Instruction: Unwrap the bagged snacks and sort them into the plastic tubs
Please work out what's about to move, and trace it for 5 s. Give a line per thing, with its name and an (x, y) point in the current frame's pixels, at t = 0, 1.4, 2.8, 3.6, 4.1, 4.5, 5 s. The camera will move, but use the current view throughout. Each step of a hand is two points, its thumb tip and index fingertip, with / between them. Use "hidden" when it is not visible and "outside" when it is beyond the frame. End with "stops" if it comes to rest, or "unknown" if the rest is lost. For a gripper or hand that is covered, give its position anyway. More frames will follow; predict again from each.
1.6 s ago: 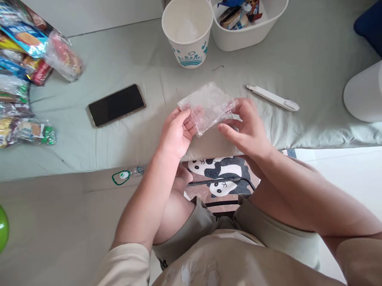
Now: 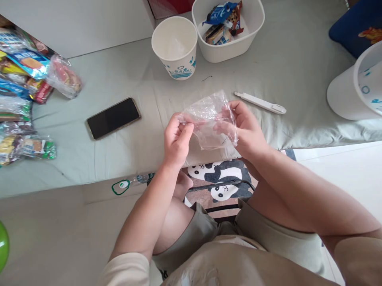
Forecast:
clear plastic wrap sheet: (210, 120) (210, 130) (207, 127) (211, 130) (211, 130) (211, 117) (210, 119)
left hand: (194, 121)/(194, 124) (197, 130)/(195, 129) (191, 126)/(188, 127) (195, 127)/(192, 128) (196, 127)/(190, 127) (206, 129)/(202, 121) (200, 126)/(199, 122)
right hand: (213, 123)/(224, 112) (218, 117)/(220, 115) (223, 117)/(225, 120) (215, 122)/(228, 117) (221, 117)/(221, 111) (210, 128)/(220, 125) (213, 123)/(214, 120)

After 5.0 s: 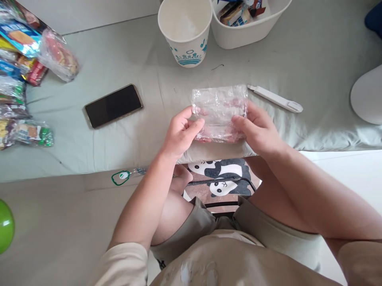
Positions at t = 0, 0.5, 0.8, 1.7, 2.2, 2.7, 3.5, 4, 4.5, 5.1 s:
clear plastic wrap sheet: (219, 113) (222, 129) (217, 127) (220, 124) (216, 127) (209, 80) hidden hidden hidden (192, 26)
green cracker packets bunch: (35, 133) (35, 133) (35, 133) (35, 133) (35, 133) (35, 133) (35, 133) (35, 133) (47, 97) (188, 107)
clear plastic wrap sheet: (35, 133) (35, 133) (35, 133) (35, 133) (35, 133) (35, 133) (35, 133) (35, 133) (48, 97) (189, 109)
white utility knife: (276, 98) (276, 98) (276, 98) (276, 98) (276, 98) (276, 98) (276, 98) hidden hidden (261, 96)
left hand: (207, 121)/(206, 116) (207, 122)/(209, 122) (202, 117)/(204, 117) (222, 132)/(222, 115) (216, 130)/(214, 113) (187, 111)/(188, 114) (146, 110)/(144, 111) outside outside (187, 105)/(176, 92)
right hand: (223, 118)/(223, 114) (235, 119)/(225, 124) (234, 120)/(224, 127) (215, 135)/(214, 135) (213, 124)/(222, 121) (201, 74)/(208, 76) unknown

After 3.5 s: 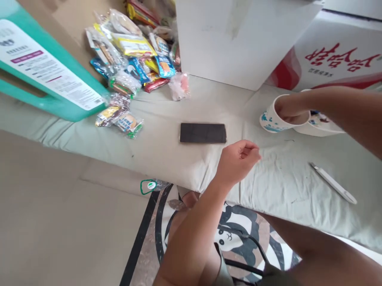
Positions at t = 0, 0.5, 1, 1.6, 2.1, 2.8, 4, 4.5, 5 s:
green cracker packets bunch: (128, 124) (128, 124) (179, 109) (274, 158) (294, 159) hidden (292, 174) (291, 171) (277, 157)
clear plastic wrap sheet: (128, 124) (128, 124) (179, 109) (274, 160) (294, 161) hidden (291, 176) (291, 173) (282, 162)
white utility knife: (333, 184) hidden hidden (323, 171) (316, 180) (303, 181) (350, 182) stops
left hand: (260, 152)/(259, 153) (159, 145)/(162, 151) (165, 140)/(167, 145) (295, 164)/(274, 146) (306, 169)/(299, 150) unknown

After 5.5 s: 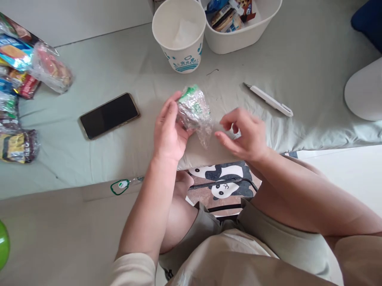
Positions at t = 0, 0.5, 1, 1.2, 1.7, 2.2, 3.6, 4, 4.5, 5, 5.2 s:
green cracker packets bunch: (192, 107) (197, 108) (202, 109) (207, 113) (208, 116) (209, 117) (221, 143) (213, 119) (218, 125) (221, 129) (221, 126)
clear plastic wrap sheet: (196, 115) (202, 120) (200, 131) (204, 133) (206, 131) (207, 132) (222, 139) (217, 113) (223, 121) stops
left hand: (173, 96)/(180, 91) (185, 100)/(184, 98) (195, 102)/(187, 93) (203, 110)/(196, 97) (211, 136)/(200, 97) (210, 139)/(204, 98) (213, 164)/(224, 120) (217, 141)/(208, 105) (213, 137)/(211, 112) (209, 141)/(213, 117) (207, 138)/(212, 114)
right hand: (210, 135)/(216, 130) (225, 135)/(213, 140) (223, 127)/(220, 123) (223, 124)/(219, 125) (220, 125)/(221, 127) (218, 129)/(223, 132) (243, 87)/(249, 91) (231, 117)/(238, 84) (236, 114)/(232, 117) (252, 88)/(253, 92) (252, 84)/(253, 86)

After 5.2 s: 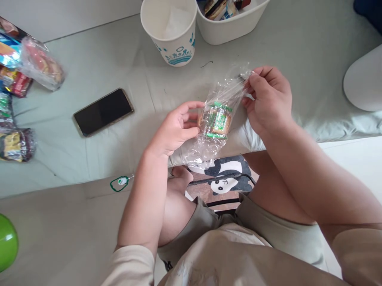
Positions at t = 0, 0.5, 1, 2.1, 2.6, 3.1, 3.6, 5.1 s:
green cracker packets bunch: (215, 121) (209, 115) (207, 109) (193, 106) (207, 113) (211, 129) stops
clear plastic wrap sheet: (219, 117) (214, 112) (212, 110) (195, 106) (203, 105) (215, 106) (213, 116) (193, 122)
left hand: (202, 133)/(206, 108) (208, 125)/(203, 105) (212, 115)/(202, 100) (191, 116)/(188, 114) (154, 118)/(152, 118) (197, 137)/(190, 115) (207, 152)/(195, 148) (154, 89)/(157, 111)
right hand: (247, 77)/(249, 78) (217, 114)/(229, 87) (219, 119)/(221, 119) (209, 100)/(213, 97) (244, 92)/(246, 98) (241, 124)/(237, 102) (228, 147)/(232, 149) (226, 106)/(214, 98)

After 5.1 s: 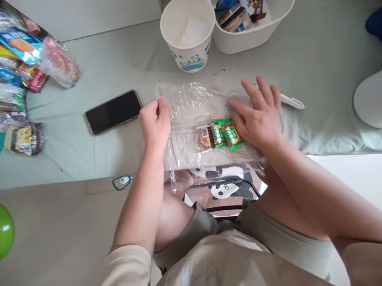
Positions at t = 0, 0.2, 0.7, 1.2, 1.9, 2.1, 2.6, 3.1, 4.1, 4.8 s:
green cracker packets bunch: (220, 135) (220, 135) (220, 135) (214, 138) (224, 127) (230, 120) (308, 89) outside (245, 12) (245, 12)
clear plastic wrap sheet: (203, 127) (203, 128) (213, 130) (213, 130) (213, 130) (213, 130) (213, 130) (213, 130) (206, 112) (178, 135)
left hand: (167, 93)/(168, 114) (159, 94)/(158, 111) (215, 118)/(217, 121) (183, 115)/(201, 113) (185, 115)/(203, 112) (186, 116)/(203, 112) (225, 137)/(222, 119) (225, 144)/(226, 122) (237, 129)/(216, 104) (183, 115)/(182, 108)
right hand: (236, 113)/(224, 105) (235, 114)/(226, 100) (243, 108)/(235, 98) (207, 150)/(200, 133) (211, 142)/(208, 118) (218, 132)/(217, 110) (369, 47)/(298, 70) outside (226, 160)/(238, 132) (198, 165)/(179, 157)

